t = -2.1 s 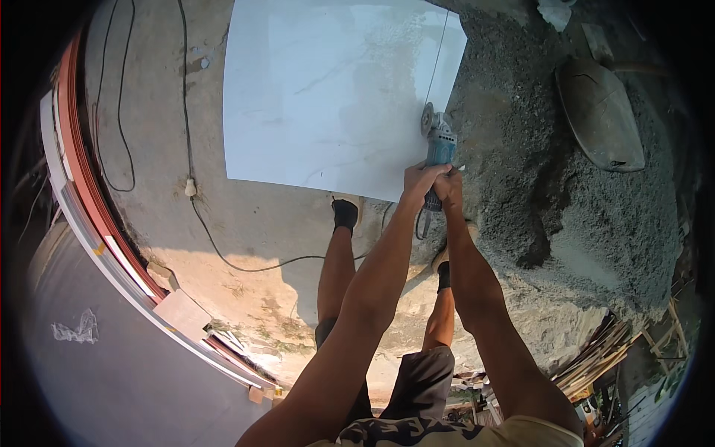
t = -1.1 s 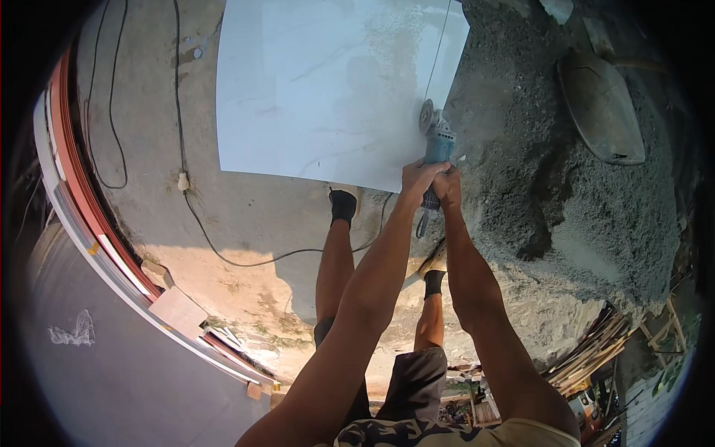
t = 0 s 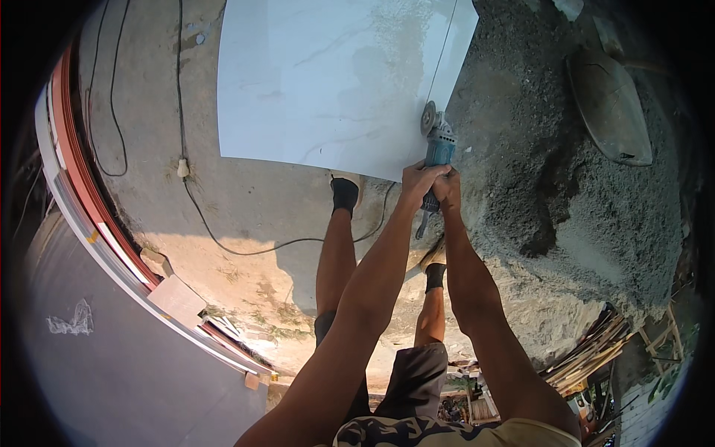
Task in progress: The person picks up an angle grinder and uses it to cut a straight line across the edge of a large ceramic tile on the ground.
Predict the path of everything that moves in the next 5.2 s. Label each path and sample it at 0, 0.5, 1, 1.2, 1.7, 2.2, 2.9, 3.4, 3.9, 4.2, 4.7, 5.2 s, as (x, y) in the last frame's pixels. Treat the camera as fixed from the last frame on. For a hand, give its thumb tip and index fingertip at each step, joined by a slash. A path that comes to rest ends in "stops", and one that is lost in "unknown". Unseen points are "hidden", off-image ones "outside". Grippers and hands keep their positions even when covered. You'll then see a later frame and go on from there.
teal angle grinder: (440, 146) (438, 149) (439, 153) (437, 156) (437, 164) (437, 166) (435, 164) (430, 177) (429, 177) (430, 177) (426, 184) (424, 191)
left hand: (448, 168)/(443, 167) (447, 170)/(442, 169) (446, 175)/(440, 173) (445, 178)/(440, 175) (443, 186)/(438, 183) (442, 188)/(437, 185) (440, 185)/(435, 182) (437, 198)/(432, 195) (434, 199)/(429, 196) (435, 199)/(429, 196) (432, 204)/(427, 202) (431, 211)/(427, 207)
right hand: (431, 169)/(432, 169) (430, 171)/(430, 171) (429, 176)/(429, 175) (428, 178)/(430, 178) (427, 186)/(428, 184) (426, 188)/(426, 187) (425, 184)/(425, 183) (422, 197)/(422, 195) (420, 198)/(422, 197) (421, 199)/(421, 197) (418, 205)/(417, 202) (416, 211)/(416, 209)

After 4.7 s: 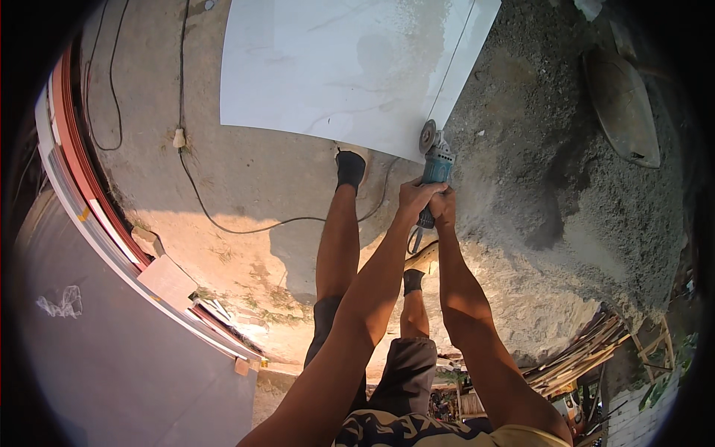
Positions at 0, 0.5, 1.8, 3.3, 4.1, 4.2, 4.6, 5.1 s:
teal angle grinder: (438, 165) (436, 172) (435, 183) (431, 189) (433, 188) (430, 189) (433, 188) (435, 179)
left hand: (445, 186)/(439, 184) (444, 193)/(438, 189) (439, 203)/(433, 200) (435, 208)/(429, 205) (437, 207)/(431, 205) (435, 207)/(429, 204) (437, 206)/(431, 203) (440, 200)/(435, 196)
right hand: (428, 187)/(427, 185) (427, 193)/(426, 192) (425, 203)/(425, 202) (423, 209)/(422, 209) (423, 207)/(422, 207) (421, 207)/(420, 207) (423, 206)/(423, 206) (427, 200)/(427, 200)

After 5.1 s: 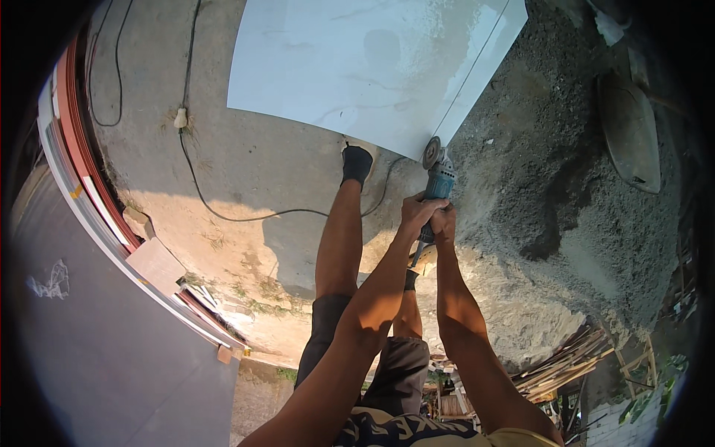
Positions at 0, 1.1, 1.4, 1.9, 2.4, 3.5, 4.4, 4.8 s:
teal angle grinder: (440, 182) (446, 174) (452, 166) (458, 158) (447, 167) (463, 141) (472, 123) (475, 129)
left hand: (444, 203)/(438, 199) (451, 195)/(443, 192) (458, 187)/(448, 183) (461, 178)/(452, 177) (453, 187)/(445, 185) (472, 160)/(464, 160) (484, 143)/(472, 144) (483, 147)/(473, 147)
right hand: (430, 202)/(430, 202) (436, 196)/(436, 195) (441, 187)/(439, 187) (445, 178)/(445, 177) (438, 187)/(436, 188) (454, 160)/(452, 162) (466, 141)/(464, 145) (463, 146)/(461, 150)

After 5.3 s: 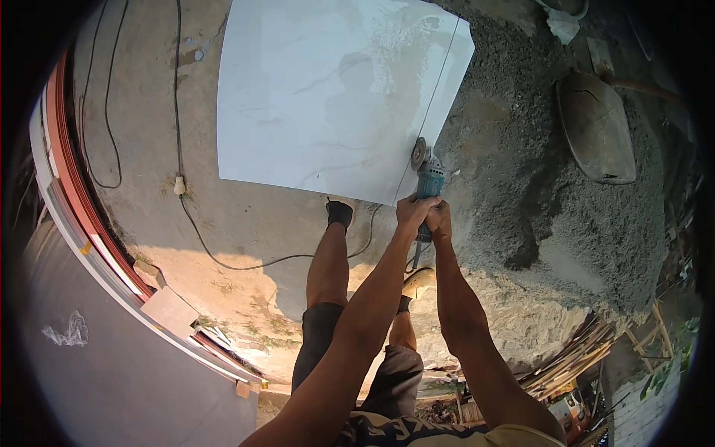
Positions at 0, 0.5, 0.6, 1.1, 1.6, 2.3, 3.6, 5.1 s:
teal angle grinder: (430, 181) (429, 181) (431, 175) (443, 148) (443, 147) (446, 150) (454, 123) (460, 110)
left hand: (439, 198)/(432, 197) (437, 200)/(430, 199) (440, 193)/(433, 192) (452, 167)/(444, 168) (452, 165)/(445, 166) (454, 168)/(447, 167) (467, 140)/(456, 141) (472, 127)/(458, 130)
right hand: (423, 199)/(423, 200) (422, 202)/(422, 202) (424, 195)/(425, 196) (435, 170)/(435, 171) (435, 168)/(436, 169) (437, 170)/(437, 172) (448, 145)/(448, 149) (451, 132)/(453, 136)

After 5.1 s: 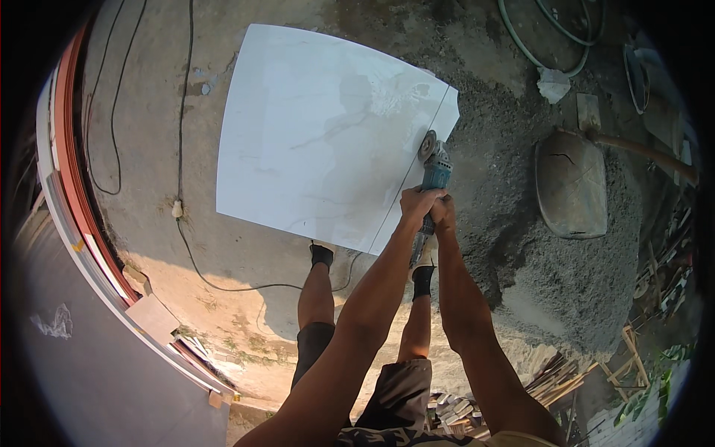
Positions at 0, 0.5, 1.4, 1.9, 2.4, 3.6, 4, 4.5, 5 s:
teal angle grinder: (437, 173) (432, 179) (440, 169) (443, 151) (455, 194) (472, 144) (459, 117) stops
left hand: (444, 193)/(432, 192) (439, 198)/(429, 197) (444, 189)/(435, 189) (453, 170)/(441, 172) (453, 212)/(447, 213) (489, 165)/(462, 153) (466, 134)/(459, 130) stops
right hand: (426, 193)/(428, 194) (423, 197)/(425, 199) (428, 189)/(429, 191) (438, 169)/(440, 172) (446, 211)/(445, 212) (461, 160)/(453, 157) (454, 131)/(443, 131) stops

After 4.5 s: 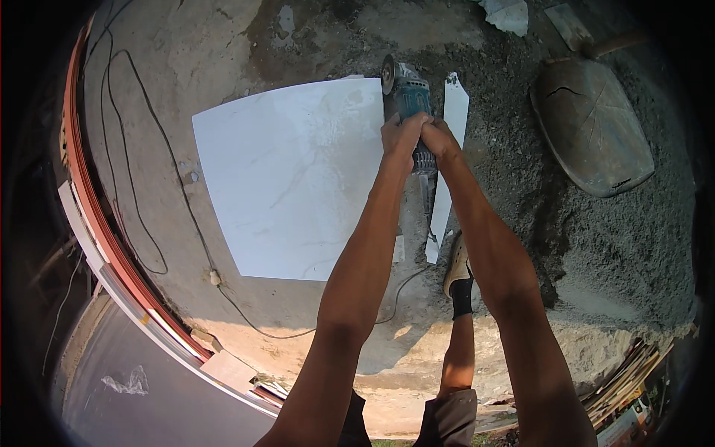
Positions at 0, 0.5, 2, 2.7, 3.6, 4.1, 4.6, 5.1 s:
teal angle grinder: (413, 102) (413, 105) (412, 119) (411, 130) (414, 129) (409, 129) (413, 131) (413, 134)
left hand: (426, 117)/(421, 116) (424, 120)/(420, 119) (423, 137)/(420, 133) (423, 149)/(419, 146) (422, 148)/(420, 145) (421, 148)/(419, 143) (422, 151)/(420, 146) (423, 154)/(420, 149)
right hand: (412, 120)/(409, 125) (412, 125)/(410, 129) (413, 143)/(408, 144) (414, 155)/(410, 156) (414, 152)/(413, 154) (413, 153)/(411, 153) (415, 155)/(413, 157) (415, 159)/(413, 160)

